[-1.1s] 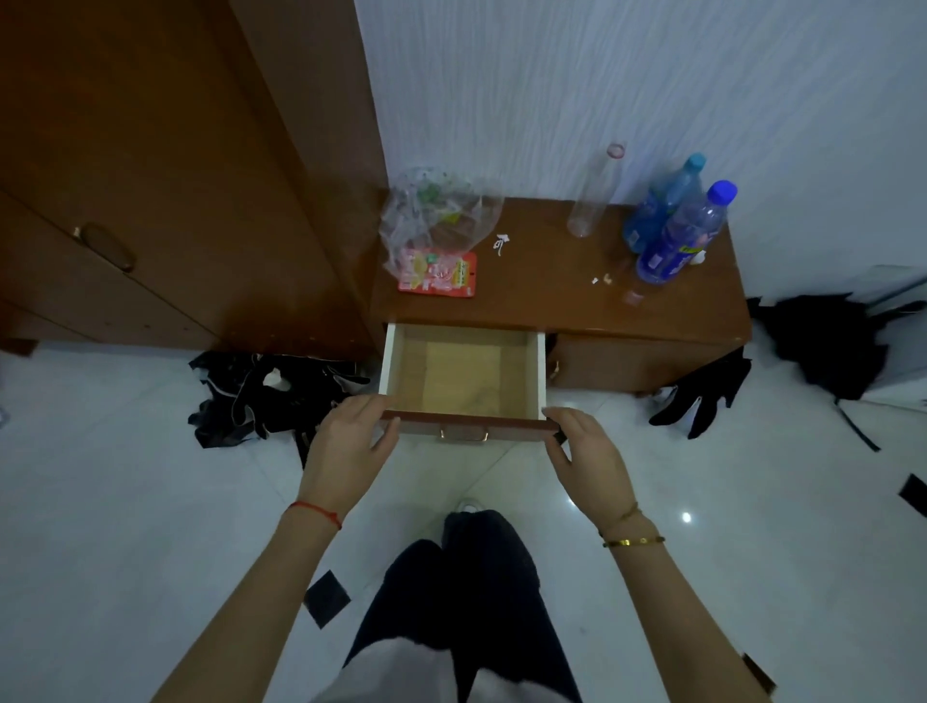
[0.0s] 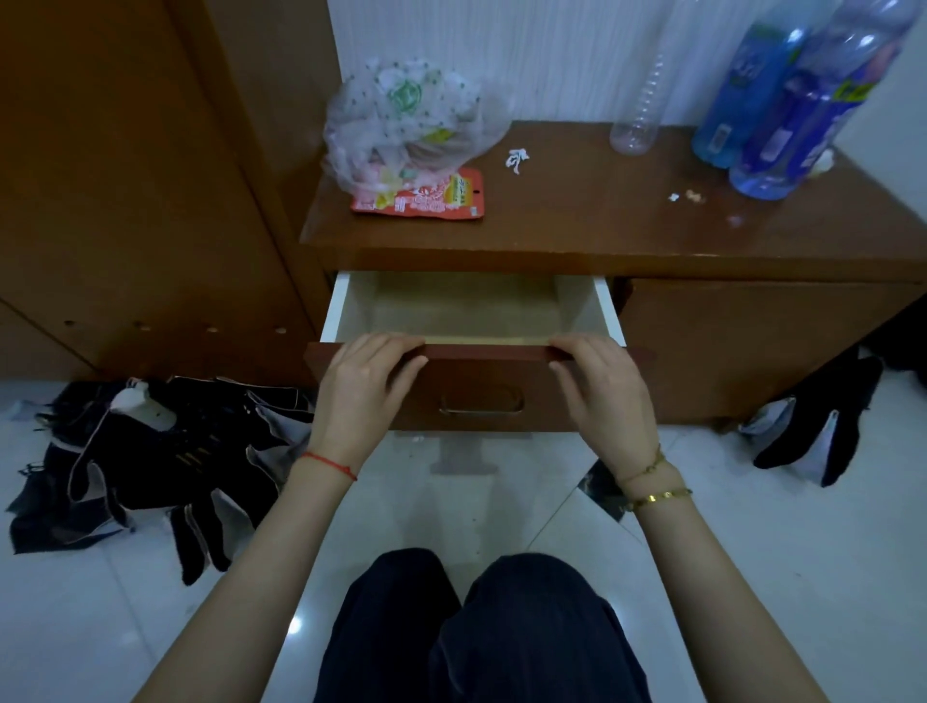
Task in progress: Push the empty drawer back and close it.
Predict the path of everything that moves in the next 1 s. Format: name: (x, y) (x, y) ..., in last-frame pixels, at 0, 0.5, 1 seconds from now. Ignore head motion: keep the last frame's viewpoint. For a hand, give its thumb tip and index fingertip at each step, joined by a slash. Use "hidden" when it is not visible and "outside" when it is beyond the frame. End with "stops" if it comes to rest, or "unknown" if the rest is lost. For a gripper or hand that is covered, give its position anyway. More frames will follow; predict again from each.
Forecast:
wooden drawer with metal handle: (477, 352) (478, 341) (478, 322)
left hand: (423, 359)/(419, 339) (455, 397)/(455, 377) (451, 352)/(453, 333)
right hand: (561, 360)/(556, 342) (512, 395)/(512, 371) (505, 353)/(503, 337)

